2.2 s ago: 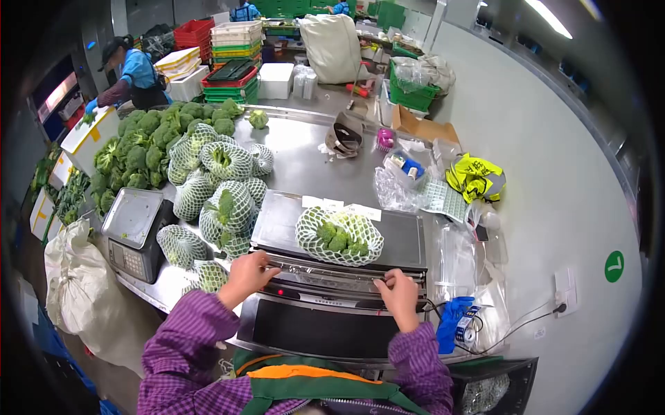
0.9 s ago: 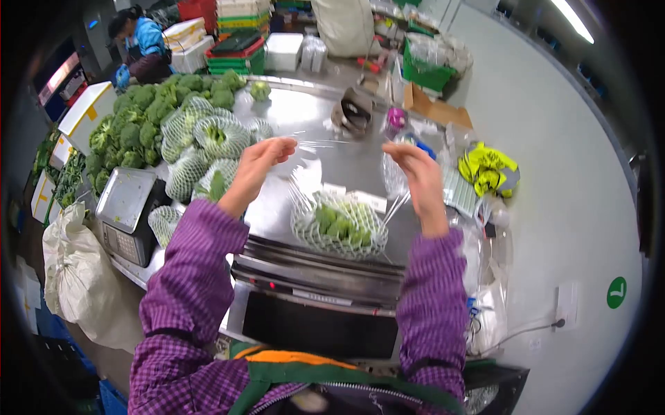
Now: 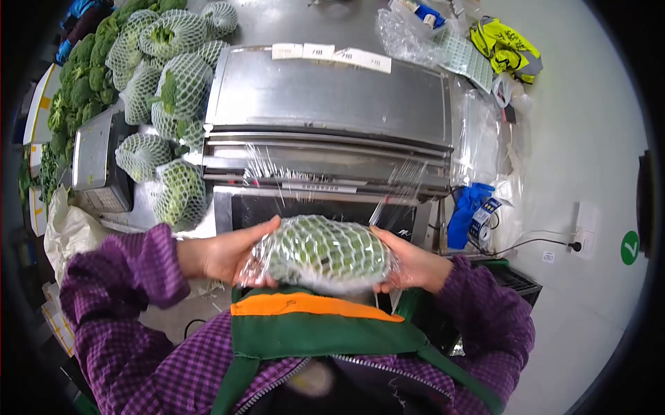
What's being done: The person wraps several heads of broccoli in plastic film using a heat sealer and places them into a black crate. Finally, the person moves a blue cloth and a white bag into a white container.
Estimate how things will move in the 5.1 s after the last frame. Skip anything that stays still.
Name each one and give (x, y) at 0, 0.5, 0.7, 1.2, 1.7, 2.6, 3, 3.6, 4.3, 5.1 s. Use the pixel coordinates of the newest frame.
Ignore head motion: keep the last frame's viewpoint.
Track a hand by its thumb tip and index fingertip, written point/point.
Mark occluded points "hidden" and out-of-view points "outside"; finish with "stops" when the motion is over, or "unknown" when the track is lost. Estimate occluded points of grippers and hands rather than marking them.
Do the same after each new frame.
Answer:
broccoli in white foam net: (322, 253) (312, 260) (306, 260) (303, 270) (283, 357) (334, 349) (397, 300) (425, 261) (483, 370) (482, 409)
film-wrapped netted broccoli: hidden hidden hidden hidden hidden hidden hidden hidden (471, 376) (458, 351)
clear plastic film: (327, 197) (310, 225) (306, 235) hidden hidden hidden hidden hidden hidden hidden
left hand: (275, 216)/(291, 254) (240, 262)/(252, 269) (216, 241)/(229, 250) (270, 266)/(282, 263) (315, 318)/(341, 312) (258, 267)/(311, 250) (391, 295)/(392, 249) (379, 193)/(403, 181) (467, 331)/(474, 296) (454, 343)/(465, 341)
right hand: (375, 225)/(355, 256) (384, 271)/(374, 276) (406, 250)/(396, 255) (326, 252)/(319, 251) (308, 302)/(299, 306) (411, 296)/(369, 274) (388, 262)/(368, 250) (464, 244)/(450, 222) (453, 362)/(464, 325) (443, 402)/(442, 392)

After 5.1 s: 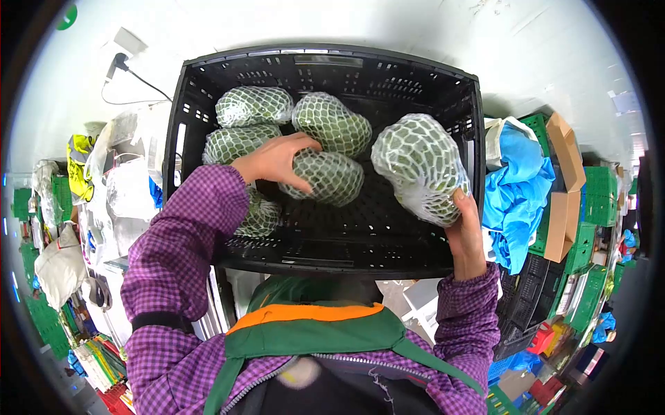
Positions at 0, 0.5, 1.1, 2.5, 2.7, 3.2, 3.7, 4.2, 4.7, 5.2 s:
broccoli in white foam net: (421, 168) (306, 218) (283, 240) stops
broccoli in white foam net: (190, 412) (190, 412) (190, 412) (154, 390) (134, 350) (130, 345) (130, 345) (127, 344) (151, 354) (192, 360)
film-wrapped netted broccoli: (323, 177) (333, 165) (288, 206) stops
clear plastic film: hidden hidden hidden hidden hidden (159, 340) (130, 388) (133, 340) (148, 349) (177, 350)
left hand: (305, 192)/(319, 153) (319, 172)/(321, 136) (221, 301)/(207, 276) (171, 392)/(168, 390) (143, 358)/(141, 351) (170, 365)/(171, 368) outside/(159, 411) (138, 356)/(133, 344) (157, 372)/(164, 359) (205, 381)/(213, 377)
right hand: (457, 192)/(448, 173) (347, 234)/(350, 193) (354, 104)/(361, 92) (141, 371)/(138, 362) (121, 324)/(124, 315) (140, 302)/(137, 294) (96, 350)/(99, 350) (120, 327)/(112, 320) (135, 333)/(151, 339) (173, 336)/(187, 339)

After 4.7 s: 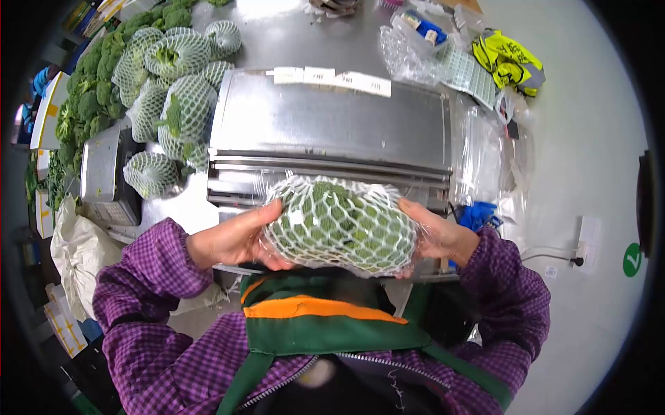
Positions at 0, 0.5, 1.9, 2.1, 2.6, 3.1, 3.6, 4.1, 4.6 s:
broccoli in white foam net: (339, 225) (317, 285) (307, 330) (303, 337) (260, 330) (351, 358) (463, 402) hidden hidden
clear plastic film: (339, 202) (322, 246) hidden hidden hidden hidden hidden hidden hidden
left hand: (275, 205)/(304, 218) (264, 287)/(277, 300) (309, 285)/(328, 307) (305, 287)/(325, 296) (256, 302)/(281, 295) (313, 320)/(335, 301) (399, 362)/(399, 356) unknown
right hand: (395, 207)/(372, 235) (380, 288)/(367, 298) (348, 313)/(338, 306) (338, 354)/(317, 329) (288, 345)/(279, 317) (356, 375)/(389, 344) (453, 411)/(469, 414) unknown

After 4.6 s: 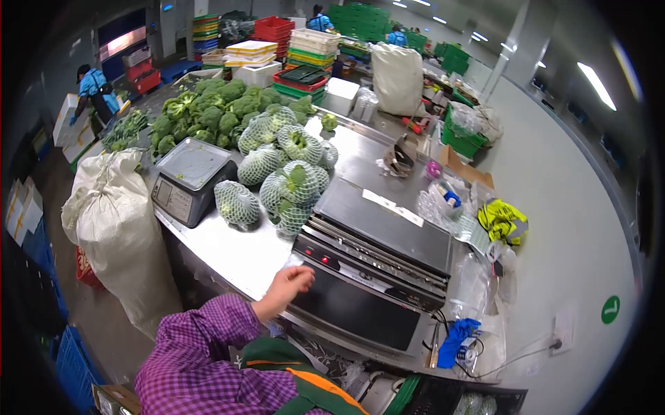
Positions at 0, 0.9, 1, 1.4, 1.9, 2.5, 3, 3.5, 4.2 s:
broccoli in white foam net: (292, 187) (292, 183) (295, 184) (327, 173) (398, 213) (396, 229) (396, 229) (396, 230) (361, 304)
clear plastic film: hidden hidden hidden hidden hidden (383, 251) (396, 270) (393, 237) (376, 271)
left hand: (301, 265)/(304, 263) (292, 200)/(274, 187) (294, 204)/(275, 189) (305, 165)/(289, 148) (380, 196)/(374, 196) (334, 223)/(325, 215) (330, 259)/(334, 260) (381, 202)/(381, 206) (340, 257)/(357, 289)
right hand: (517, 399)/(520, 397) (291, 168)/(311, 158) (290, 172)/(306, 162) (340, 158)/(332, 162) (435, 218)/(418, 217) (434, 265)/(437, 273) (461, 278)/(458, 278) (427, 221)/(417, 220) (397, 297)/(378, 304)

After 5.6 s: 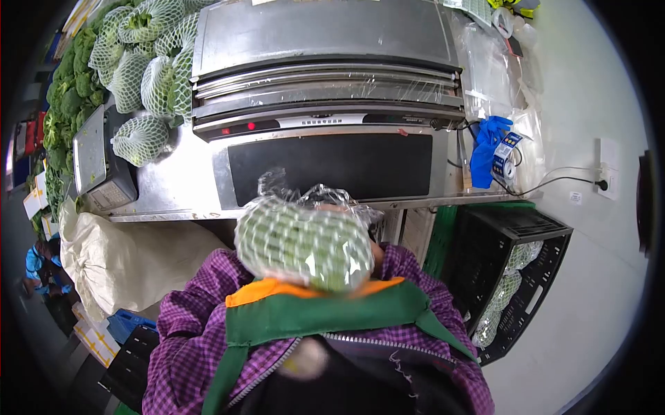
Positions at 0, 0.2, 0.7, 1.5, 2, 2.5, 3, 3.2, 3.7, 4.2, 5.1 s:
broccoli in white foam net: (304, 245) (305, 277) (324, 290) (291, 259) (457, 312) (482, 349) (472, 329) (475, 326) hidden hidden hidden
broccoli in white foam net: (140, 139) (140, 139) (140, 139) (140, 139) (140, 139) (140, 139) (140, 139) (140, 139) (140, 139) (140, 139) (154, 73)
left hand: (243, 222)/(238, 228) (288, 218)/(298, 233) (305, 253)/(366, 276) (232, 186)/(262, 179) (475, 267)/(479, 265) (479, 333)/(491, 334) (473, 316)/(484, 318) (475, 316)/(487, 317) (498, 355)/(510, 351) (224, 172)/(217, 160) (119, 111)/(109, 97)
right hand: (321, 225)/(309, 226) (308, 235)/(294, 240) (334, 213)/(310, 208) (356, 295)/(337, 254) (438, 341)/(482, 300) (472, 363)/(493, 359) (461, 341)/(481, 338) (467, 338)/(484, 335) (502, 318)/(517, 310) (309, 251)/(291, 228) (176, 49)/(200, 21)

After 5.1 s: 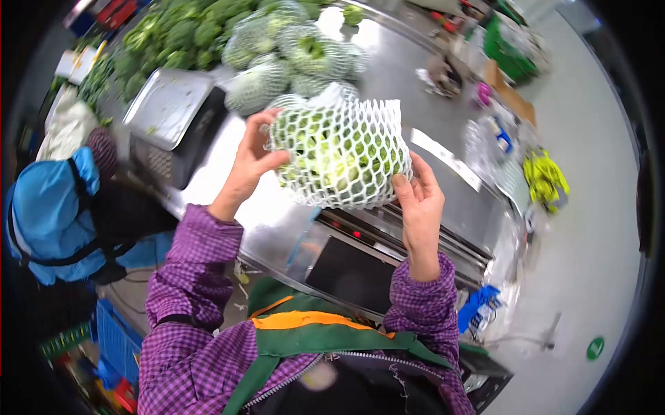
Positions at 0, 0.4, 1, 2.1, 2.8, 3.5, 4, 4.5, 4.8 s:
broccoli in white foam net: (340, 153) (449, 205) (460, 211) (460, 211) (460, 211) (460, 211) (463, 218) (406, 307) (383, 315)
clear plastic film: hidden hidden (430, 242) (436, 248) (430, 245) (528, 236) (470, 230) (434, 273) (408, 288)
left hand: (289, 155)/(278, 122) (445, 178)/(428, 166) (385, 215)/(382, 202) (406, 227)/(401, 214) (391, 238)/(381, 214) (518, 159)/(518, 172) (452, 224)/(456, 184) (399, 276)/(397, 310) (361, 289)/(363, 320)
right hand: (395, 176)/(406, 154) (486, 220)/(473, 216) (470, 262)/(474, 262) (468, 261)/(475, 260) (468, 258)/(471, 258) (565, 255)/(566, 249) (478, 260)/(500, 212) (451, 292)/(430, 326) (429, 310)/(409, 334)

